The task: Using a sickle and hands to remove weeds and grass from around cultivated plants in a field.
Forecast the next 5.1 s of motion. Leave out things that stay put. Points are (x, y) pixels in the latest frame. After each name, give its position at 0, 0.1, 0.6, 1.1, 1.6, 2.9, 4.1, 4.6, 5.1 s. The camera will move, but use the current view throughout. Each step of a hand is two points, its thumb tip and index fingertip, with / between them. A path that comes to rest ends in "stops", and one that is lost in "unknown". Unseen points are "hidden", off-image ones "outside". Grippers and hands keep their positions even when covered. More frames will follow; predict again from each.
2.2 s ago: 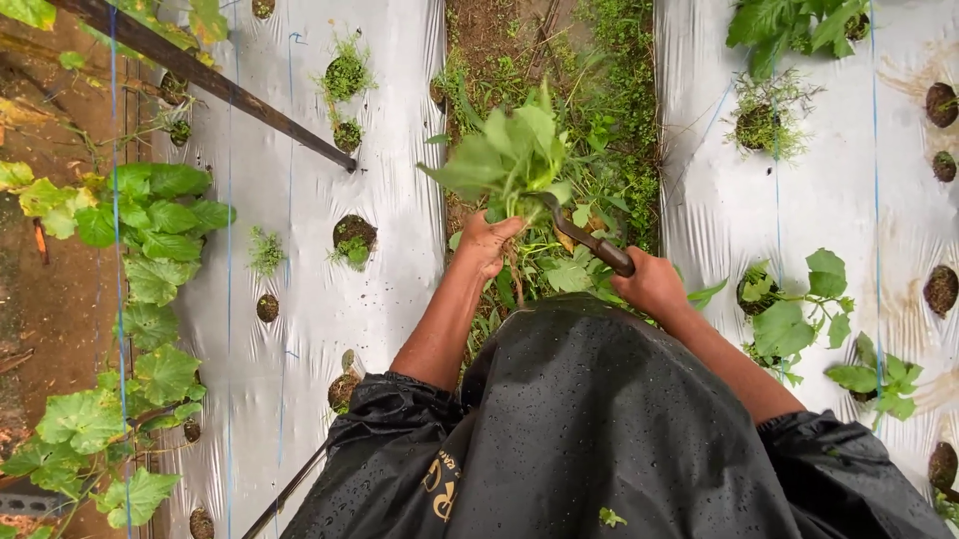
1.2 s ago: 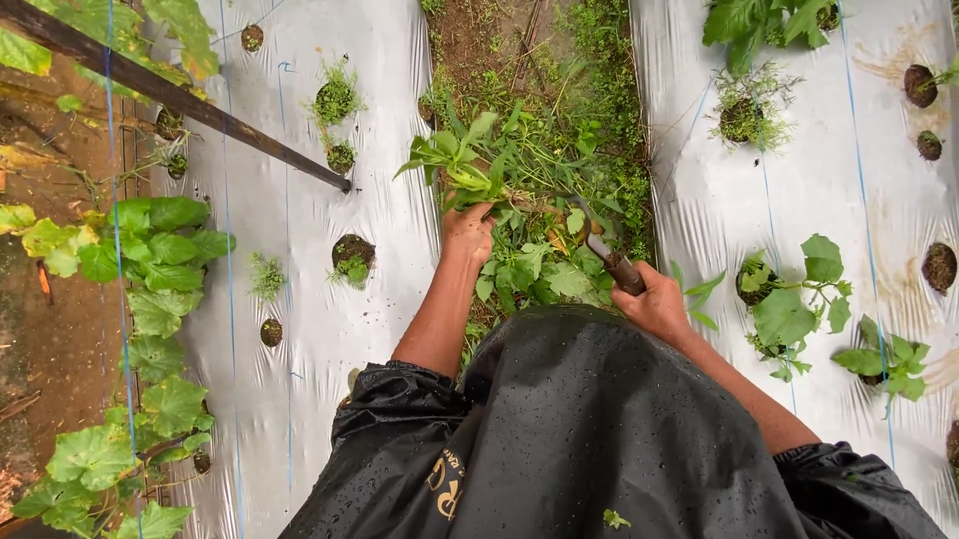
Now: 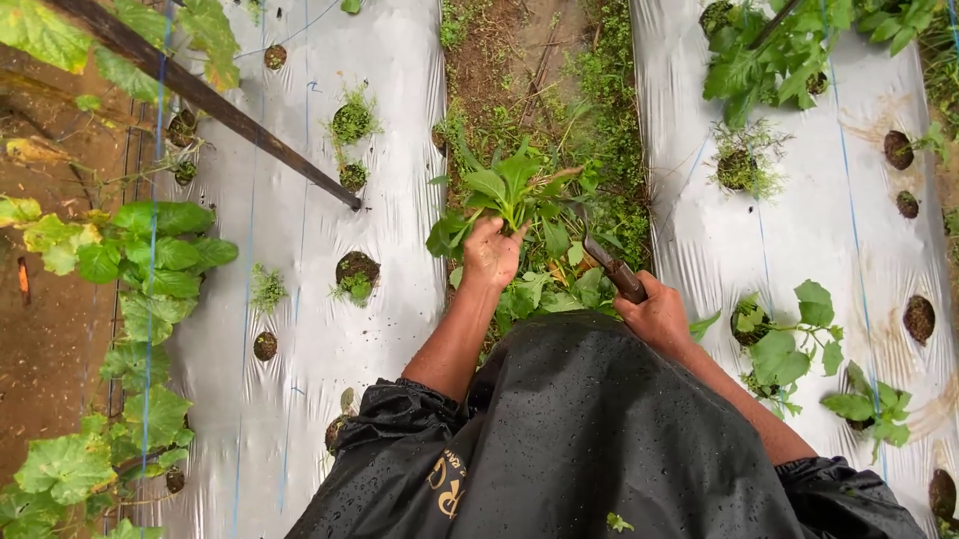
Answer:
sickle with dark wooden handle: (593, 247) (589, 244) (553, 238) (539, 248) (567, 205) (657, 107) (746, 121) (764, 97) (747, 86)
small leafy weed bunch: (499, 195) (491, 194) (447, 210) (440, 226) (487, 172) (553, 69) hidden hidden hidden
large broad-leaved weed bunch: (767, 63) (767, 63) (767, 63) (767, 63) (767, 63) (767, 63) (767, 63) (767, 63) (782, 35)
left hand: (502, 216)/(496, 214) (493, 201)/(493, 202) (462, 203)/(457, 225) (451, 220)/(453, 233) (501, 178)/(501, 195) (576, 75)/(537, 84) outside (731, 23)/(745, 28) (760, 32)/(792, 30)
right hand: (618, 298)/(630, 298) (614, 294)/(626, 293) (588, 275)/(596, 274) (576, 282)/(589, 279) (604, 243)/(611, 239) (672, 152)/(678, 155) (727, 126)/(725, 147) (744, 98)/(740, 115) (733, 84)/(736, 96)

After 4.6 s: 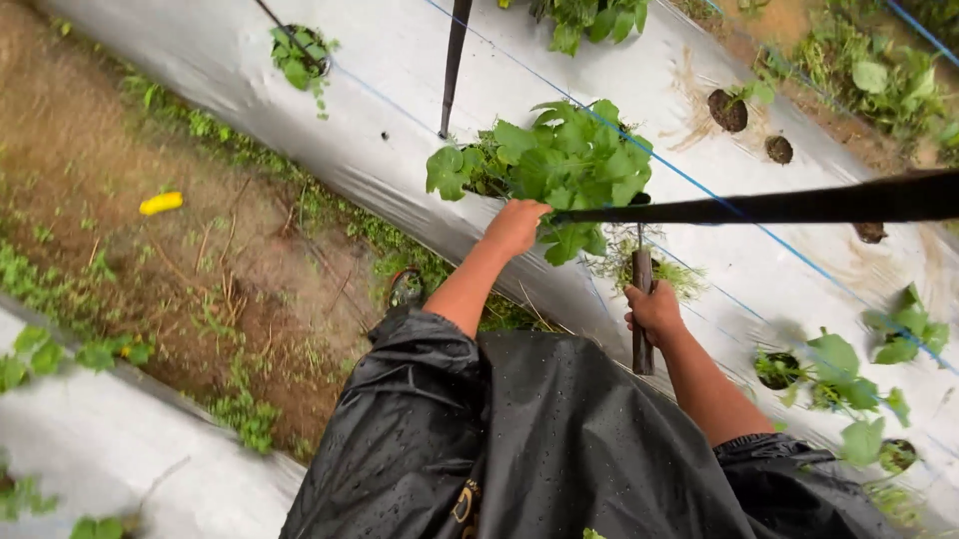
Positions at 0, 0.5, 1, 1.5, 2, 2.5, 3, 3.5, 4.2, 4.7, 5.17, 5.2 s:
sickle with dark wooden handle: (641, 262) (600, 241) (595, 225) (595, 241) (590, 242) (583, 237) (584, 230) (589, 227) (585, 240) (614, 226) (593, 179) (592, 180)
large broad-leaved weed bunch: (581, 162) (557, 137) (517, 158) (521, 162) (512, 156) (515, 150) (507, 146) (501, 154) (502, 157) (520, 140) (508, 139) (508, 139)
left hand: (534, 226)/(550, 214) (556, 187)/(588, 166) (498, 175)/(506, 167) (510, 187)/(509, 188) (504, 181)/(507, 185) (495, 217)/(497, 212) (513, 208)/(512, 206) (479, 236)/(477, 237) (490, 248)/(485, 253) (534, 212)/(526, 221) (529, 163)/(520, 170) (533, 160)/(529, 160)
right hand: (631, 288)/(638, 294) (589, 255)/(599, 255) (590, 249)/(597, 267) (589, 254)/(601, 263) (583, 247)/(594, 257) (578, 249)/(583, 253) (580, 250)/(586, 251) (584, 245)/(594, 244) (589, 260)/(599, 251) (605, 252)/(621, 240) (591, 209)/(600, 201) (590, 211)/(599, 202)

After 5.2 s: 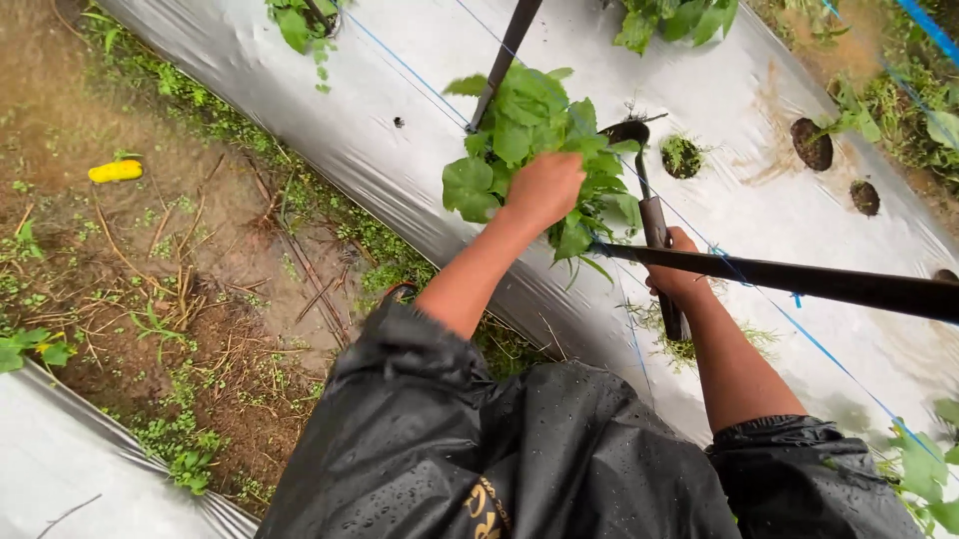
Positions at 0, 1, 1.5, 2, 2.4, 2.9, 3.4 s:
sickle with dark wooden handle: (652, 214) (686, 281) (646, 288) (650, 298) (699, 295) (726, 376) (590, 408)
large broad-leaved weed bunch: (547, 150) (585, 157) (569, 166) (588, 164) (574, 161) (527, 254) (430, 472)
left hand: (581, 180)/(573, 178) (623, 203)/(616, 203) (607, 197)/(599, 198) (627, 160)/(620, 168) (619, 176)/(607, 187) (560, 255)/(566, 259) (466, 454)/(452, 425)
right hand: (646, 253)/(656, 242) (679, 319)/(688, 313) (655, 329)/(657, 322) (665, 334)/(665, 328) (681, 334)/(686, 333) (703, 422)/(715, 421) (628, 496)/(638, 448)

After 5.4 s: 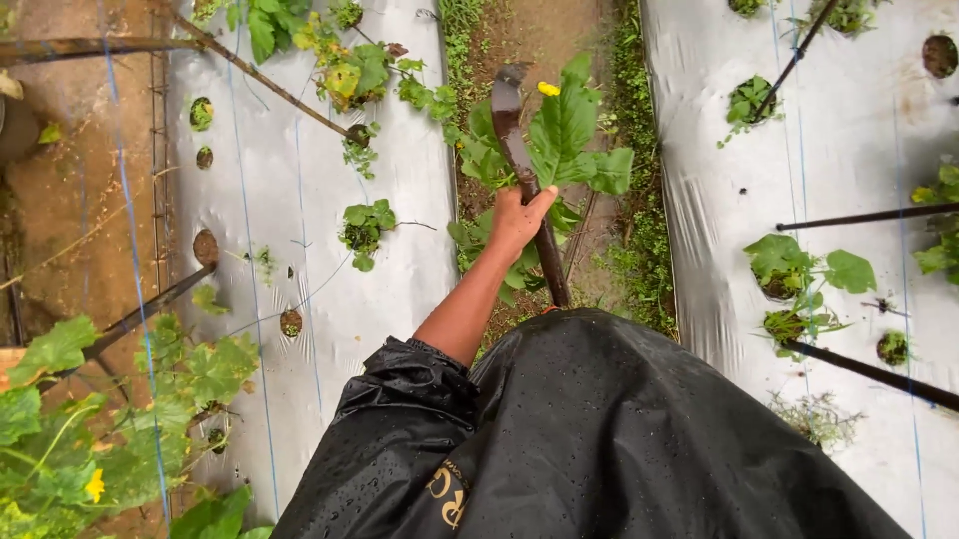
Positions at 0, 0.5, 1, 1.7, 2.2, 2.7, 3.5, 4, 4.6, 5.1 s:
sickle with dark wooden handle: (527, 180) (520, 182) (514, 165) (558, 21) outside outside outside outside outside outside
large broad-leaved weed bunch: (542, 162) (531, 160) (517, 144) (488, 85) outside outside outside outside outside outside
left hand: (551, 185)/(539, 212) (543, 184)/(532, 212) (539, 158)/(535, 189) (495, 107)/(465, 91) (461, 31)/(457, 15) outside outside outside outside outside

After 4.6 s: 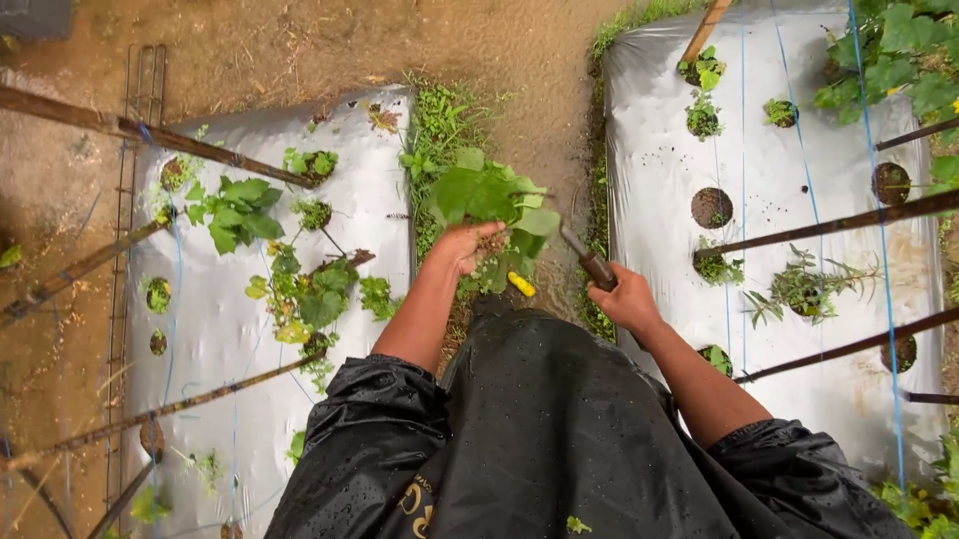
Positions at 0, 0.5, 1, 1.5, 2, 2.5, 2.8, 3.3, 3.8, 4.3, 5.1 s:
sickle with dark wooden handle: (578, 247) (550, 166) (593, 134) (539, 36) outside outside outside outside outside outside outside
large broad-leaved weed bunch: (494, 207) (503, 129) (449, 37) outside outside outside outside outside outside outside outside
left hand: (498, 227)/(483, 226) (465, 166)/(445, 144) (427, 77)/(414, 58) outside/(467, 4) outside outside outside outside outside outside outside
right hand: (588, 293)/(595, 287) (566, 213)/(581, 213) (576, 167)/(586, 171) (553, 71)/(566, 71) (594, 23)/(602, 28) outside outside outside outside outside outside

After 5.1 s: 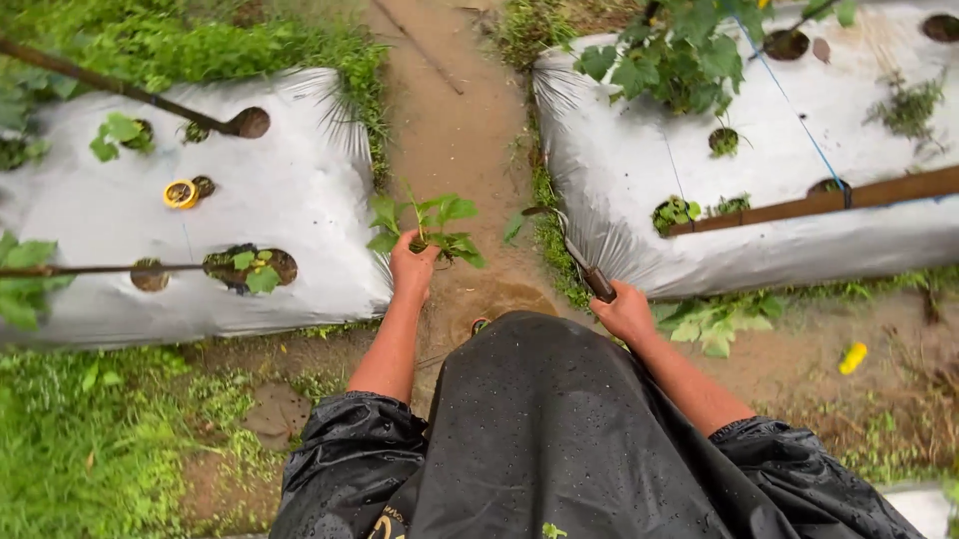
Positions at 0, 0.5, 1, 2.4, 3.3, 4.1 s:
sickle with dark wooden handle: (578, 259) (556, 233) (480, 142) (400, 137) (366, 154) (359, 162)
large broad-leaved weed bunch: (427, 229) (422, 189) (389, 117) (299, 137) (266, 176) (236, 197)
left hand: (434, 245)/(422, 232) (427, 208)/(408, 195) (405, 118)/(395, 130) (325, 129)/(317, 142) (283, 164)/(278, 180) (261, 185)/(259, 193)
right hand: (591, 302)/(601, 301) (562, 275)/(571, 277) (507, 169)/(519, 169) (441, 153)/(448, 148) (407, 175)/(415, 168) (397, 179)/(402, 170)

